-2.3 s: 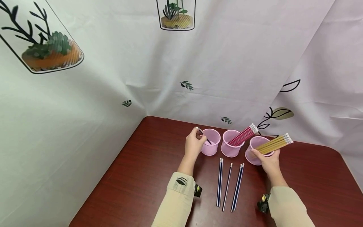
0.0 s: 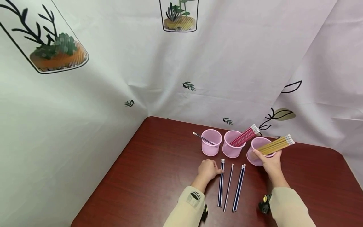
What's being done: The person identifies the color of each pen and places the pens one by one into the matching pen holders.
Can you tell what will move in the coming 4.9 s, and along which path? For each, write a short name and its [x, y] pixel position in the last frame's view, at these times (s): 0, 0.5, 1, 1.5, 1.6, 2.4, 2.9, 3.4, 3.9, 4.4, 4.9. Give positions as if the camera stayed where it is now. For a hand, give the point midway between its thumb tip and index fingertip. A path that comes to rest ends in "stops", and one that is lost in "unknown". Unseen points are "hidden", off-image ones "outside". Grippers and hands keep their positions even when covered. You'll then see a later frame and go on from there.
dark blue pencil: [220, 183] [219, 183] [216, 183] [216, 182] [216, 180] [216, 169] [216, 161] [215, 152] [211, 141] [203, 132] [203, 136]
left hand: [219, 174] [217, 175] [216, 175] [216, 173] [216, 172] [216, 158] [215, 149] [213, 142] [207, 133] [198, 129] [197, 135]

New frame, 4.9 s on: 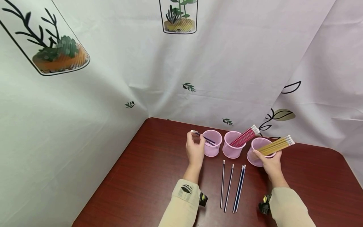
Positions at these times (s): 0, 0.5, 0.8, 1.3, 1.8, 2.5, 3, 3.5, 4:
left hand: [197, 135] [197, 139] [199, 141] [200, 141] [201, 145] [218, 166] [222, 173] [223, 177] [222, 177]

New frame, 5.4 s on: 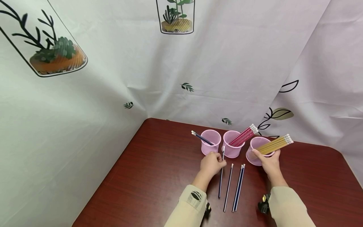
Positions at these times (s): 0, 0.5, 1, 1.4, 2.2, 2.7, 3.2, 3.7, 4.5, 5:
dark blue pencil: [222, 172] [220, 164] [220, 153] [218, 147] [213, 136] [206, 130] [203, 137] [203, 139] [203, 140] hidden
left hand: [221, 165] [221, 158] [219, 148] [217, 141] [210, 131] [201, 126] [196, 134] [197, 138] [199, 143] [210, 148]

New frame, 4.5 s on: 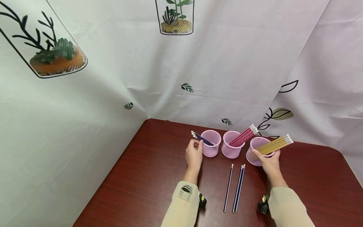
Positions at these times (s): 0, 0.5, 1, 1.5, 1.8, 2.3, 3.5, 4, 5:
left hand: [199, 143] [210, 149] [220, 159] [226, 167] [226, 172] [230, 181] [230, 183] [229, 182] [229, 179]

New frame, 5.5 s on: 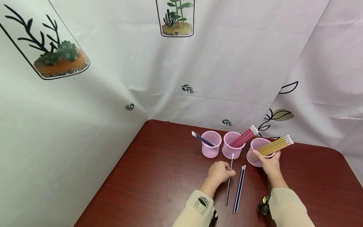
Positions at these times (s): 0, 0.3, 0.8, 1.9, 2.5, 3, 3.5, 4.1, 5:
dark blue pencil: [230, 180] [230, 176] [229, 169] [224, 156] [221, 148] [218, 143] [214, 138] [207, 136] [204, 140]
left hand: [230, 176] [231, 172] [230, 166] [224, 150] [220, 143] [219, 139] [213, 135] [204, 134] [202, 141]

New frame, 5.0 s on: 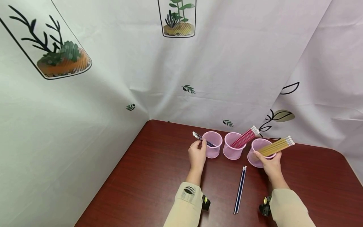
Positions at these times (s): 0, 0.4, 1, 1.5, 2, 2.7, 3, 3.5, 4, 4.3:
left hand: [203, 142] [201, 142] [201, 143] [201, 144] [227, 162] [238, 189] [238, 190] [236, 188] stops

